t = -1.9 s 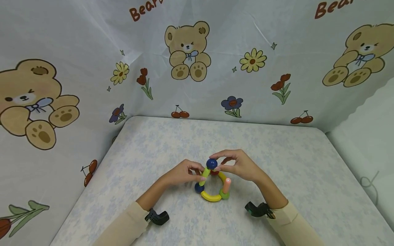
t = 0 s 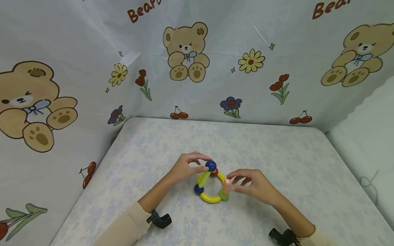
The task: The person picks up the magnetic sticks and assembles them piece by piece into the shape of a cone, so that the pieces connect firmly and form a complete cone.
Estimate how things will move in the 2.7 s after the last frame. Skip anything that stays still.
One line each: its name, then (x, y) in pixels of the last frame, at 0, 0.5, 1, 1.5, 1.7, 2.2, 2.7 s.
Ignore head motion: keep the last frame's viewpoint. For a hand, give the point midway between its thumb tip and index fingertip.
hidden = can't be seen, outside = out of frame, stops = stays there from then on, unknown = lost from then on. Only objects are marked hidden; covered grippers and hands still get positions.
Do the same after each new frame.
right hand: (232, 183) (225, 189) (223, 185) stops

